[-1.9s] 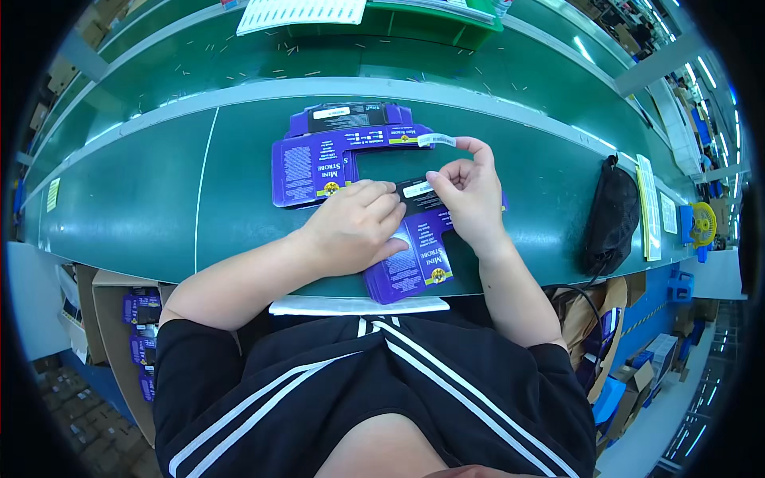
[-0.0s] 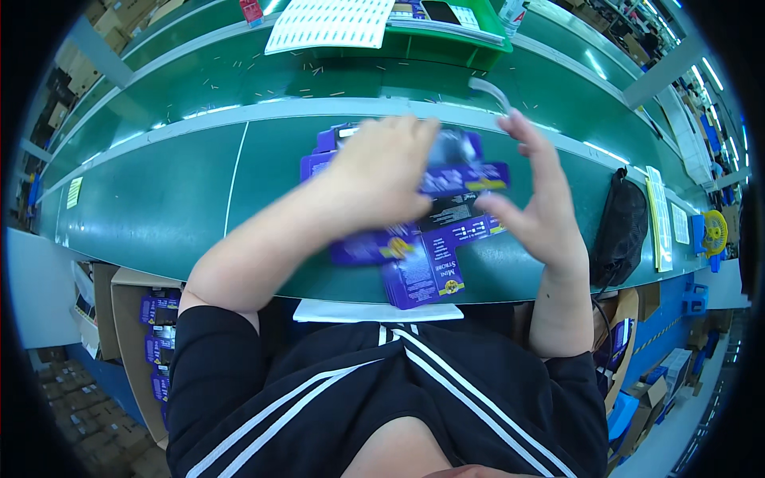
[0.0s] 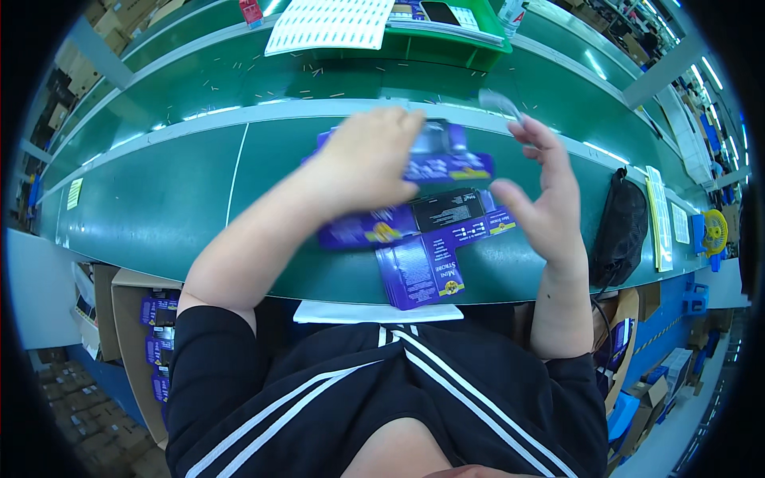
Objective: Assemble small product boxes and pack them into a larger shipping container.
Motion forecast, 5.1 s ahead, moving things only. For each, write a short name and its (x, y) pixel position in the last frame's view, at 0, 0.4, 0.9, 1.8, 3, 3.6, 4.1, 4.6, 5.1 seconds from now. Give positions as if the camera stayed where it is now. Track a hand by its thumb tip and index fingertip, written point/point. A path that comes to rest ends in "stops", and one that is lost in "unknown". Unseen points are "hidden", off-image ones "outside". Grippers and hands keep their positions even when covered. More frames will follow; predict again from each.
flat purple carton: (388, 185) (366, 167) (361, 169) (361, 169) hidden hidden hidden hidden hidden
flat purple carton: (435, 241) (435, 241) (435, 241) (435, 241) (364, 163) stops
white sheet of barcode labels: (378, 312) (378, 312) (378, 312) (378, 312) (378, 312) (366, 292) (339, 292) (339, 291) (359, 322)
left hand: (419, 194)/(425, 125) (384, 167)/(391, 120) (414, 251)/(412, 231) (410, 247)/(420, 228) (372, 161)/(363, 110) (322, 295)/(326, 284) (311, 288)/(309, 282) (308, 281)/(304, 276) (419, 330)/(409, 310)
right hand: (494, 190)/(510, 132) (481, 186)/(491, 172) (444, 204)/(459, 183) (451, 204)/(460, 187) (463, 320)/(442, 297) (435, 309)/(431, 301) (401, 298)/(396, 292) (400, 326)/(396, 325) (477, 191)/(494, 165)

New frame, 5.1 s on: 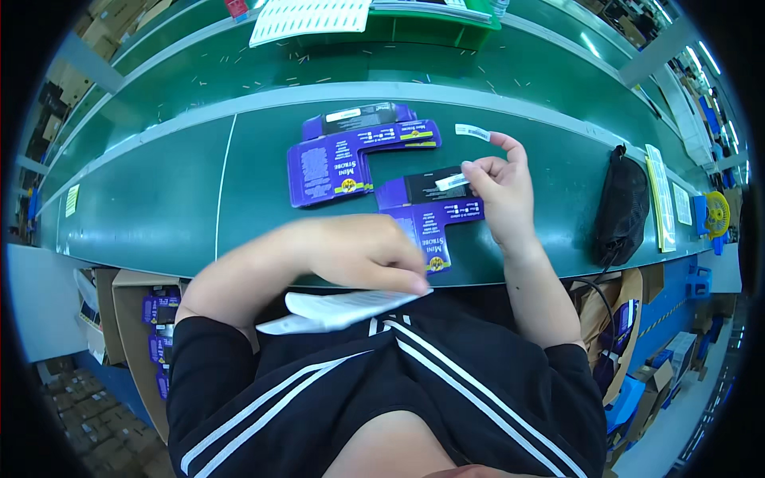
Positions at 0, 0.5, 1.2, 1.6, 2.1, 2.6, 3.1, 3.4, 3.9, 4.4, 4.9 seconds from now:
flat purple carton: (427, 217) (427, 217) (427, 217) (427, 217) (427, 217) (427, 217) (427, 217) (427, 217) (443, 201) (356, 150) (356, 150)
left hand: (412, 311)/(402, 291) (430, 265)/(418, 208) (430, 264)/(417, 213) (429, 262)/(417, 213) (430, 263)/(419, 211) (430, 262)/(418, 213) (430, 263)/(418, 215) (429, 263)/(419, 212) (437, 265)/(435, 232) (428, 255)/(425, 211) (430, 265)/(419, 214)
right hand: (469, 167)/(485, 142) (441, 177)/(458, 148) (440, 181)/(454, 153) (444, 183)/(454, 155) (447, 178)/(465, 152) (442, 184)/(459, 155) (443, 186)/(454, 158) (445, 185)/(461, 144) (478, 209)/(487, 126) (417, 136)/(425, 100) (436, 185)/(448, 185)

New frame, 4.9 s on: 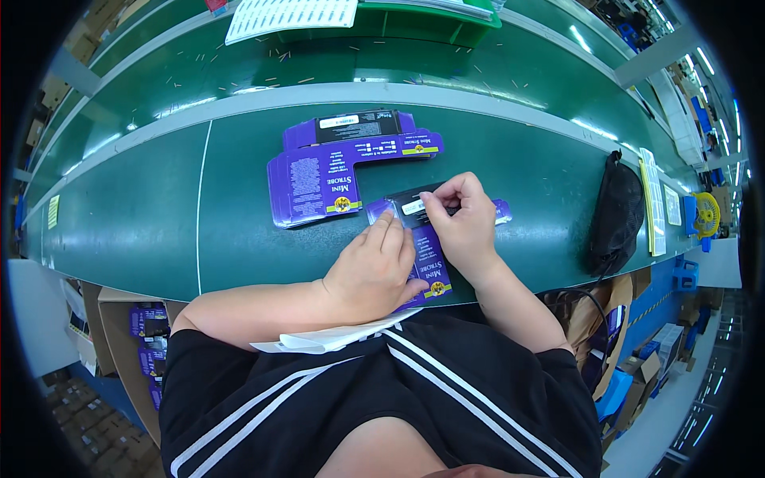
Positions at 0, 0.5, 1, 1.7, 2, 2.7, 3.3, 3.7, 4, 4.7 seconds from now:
flat purple carton: (424, 237) (424, 237) (424, 237) (427, 235) (402, 177) (349, 158) stops
white sheet of barcode labels: (338, 333) (338, 333) (338, 333) (338, 333) (341, 339) (336, 307) (308, 306) (296, 309) (319, 342) (319, 342)
left hand: (421, 282)/(410, 230) (421, 280)/(408, 234) (419, 280)/(408, 237) (416, 273)/(409, 242) (330, 359)/(354, 344) (285, 313)/(301, 305) (280, 297)/(284, 295) (285, 295)/(289, 295) (397, 304)/(393, 288) (411, 264)/(410, 225)
right hand: (428, 198)/(441, 199) (423, 198)/(435, 195) (435, 194)/(441, 186) (469, 237)/(475, 196) (454, 186)/(467, 139) outside (361, 298)/(347, 281) (414, 295)/(415, 292) (457, 180)/(477, 144) (426, 195)/(447, 166)

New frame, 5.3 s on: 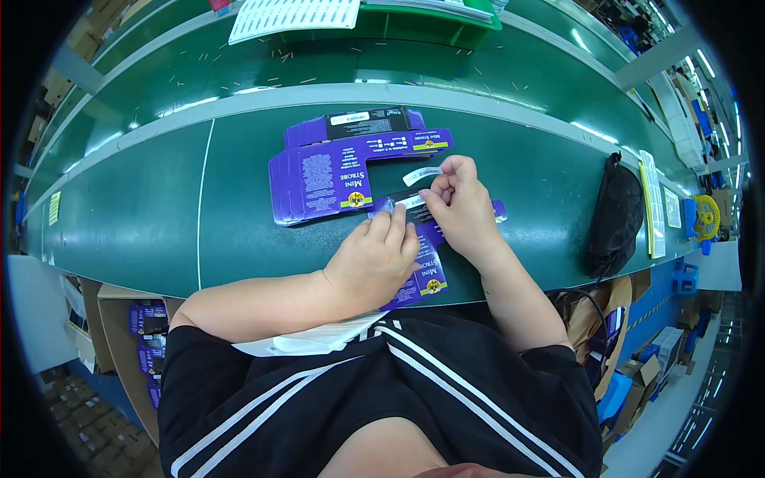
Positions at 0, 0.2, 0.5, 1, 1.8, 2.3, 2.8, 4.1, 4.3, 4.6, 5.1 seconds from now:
flat purple carton: (423, 238) (423, 238) (423, 238) (469, 203) (364, 158) (364, 158) (364, 158) (364, 158) (364, 158) hidden hidden
flat purple carton: hidden hidden hidden (430, 236) (430, 236) (430, 236) (430, 236) (430, 232) (470, 227) (388, 153) (372, 152)
white sheet of barcode labels: (320, 337) (320, 337) (320, 337) (320, 337) (320, 337) (320, 337) (320, 337) (320, 337) (323, 341) (334, 307) (305, 297)
left hand: (410, 261)/(411, 227) (411, 260)/(412, 227) (410, 261)/(410, 227) (426, 291)/(437, 274) (421, 287)/(419, 236) (422, 288)/(416, 234) (421, 287)/(418, 235) (417, 282)/(412, 241) (353, 351)/(380, 320) (304, 316)/(301, 309) (294, 278)/(285, 287)
right hand: (428, 196)/(442, 171) (429, 196)/(439, 175) (441, 209)/(454, 174) (498, 208)/(521, 149) (440, 197)/(446, 204) (436, 198)/(444, 205) unknown

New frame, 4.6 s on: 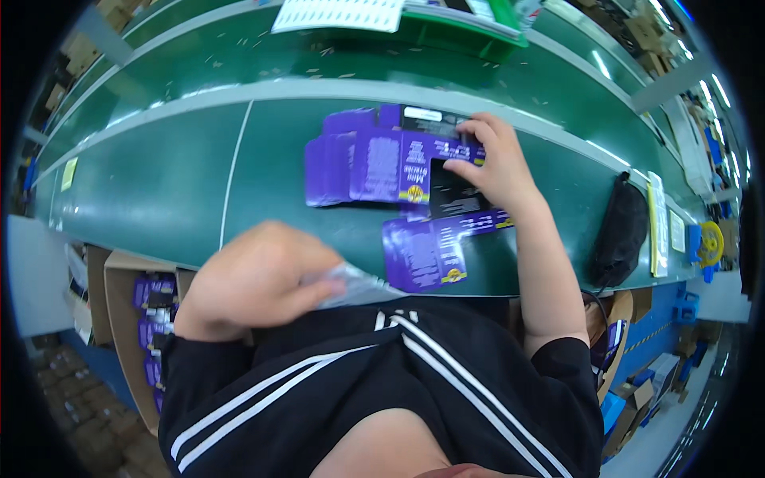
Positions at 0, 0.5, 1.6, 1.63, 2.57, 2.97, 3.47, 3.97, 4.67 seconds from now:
flat purple carton: (442, 235) (442, 235) (442, 235) (442, 235) (442, 235) (446, 231) (445, 231) (429, 151) (404, 149)
white sheet of barcode labels: (356, 287) (326, 279) (343, 316) stops
left hand: (332, 290)/(328, 283) (323, 254)/(312, 263) (424, 262)/(426, 222) (424, 262)/(426, 222) (427, 260)/(422, 229) (426, 260)/(423, 228) (428, 254)/(430, 222) (430, 279)/(438, 259) (430, 272)/(427, 222)
right hand: (454, 166)/(461, 132) (375, 276)/(373, 266) (456, 190)/(470, 174) (455, 190)/(470, 174) (453, 194)/(465, 179) (463, 227)/(479, 190) (472, 245)/(482, 193) (462, 164)/(490, 112) (453, 192)/(458, 203)

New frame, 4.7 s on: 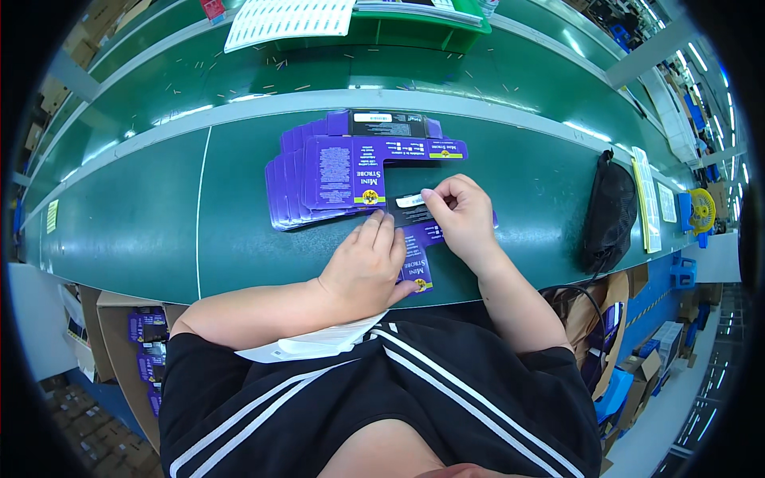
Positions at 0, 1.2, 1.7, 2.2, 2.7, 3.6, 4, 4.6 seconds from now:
stack of flat purple cartons: (353, 166) (353, 166) (353, 166) (355, 160) (340, 172) (318, 143) (292, 195) (340, 153)
flat purple carton: (415, 239) (415, 239) (416, 247) (388, 160) (336, 167) hidden hidden hidden
left hand: (411, 282)/(402, 231) (412, 279)/(401, 235) (406, 273)/(399, 243) (305, 138)/(296, 117) (328, 135)/(312, 115) (280, 191)/(267, 139) (275, 248)/(240, 192) (295, 244)/(252, 193)
right hand: (428, 196)/(434, 206) (421, 197)/(429, 201) (446, 255)/(449, 203) (439, 169)/(436, 122) (389, 160)/(377, 119) (329, 226)/(347, 149) (323, 240)/(342, 148) (369, 212)/(370, 172)

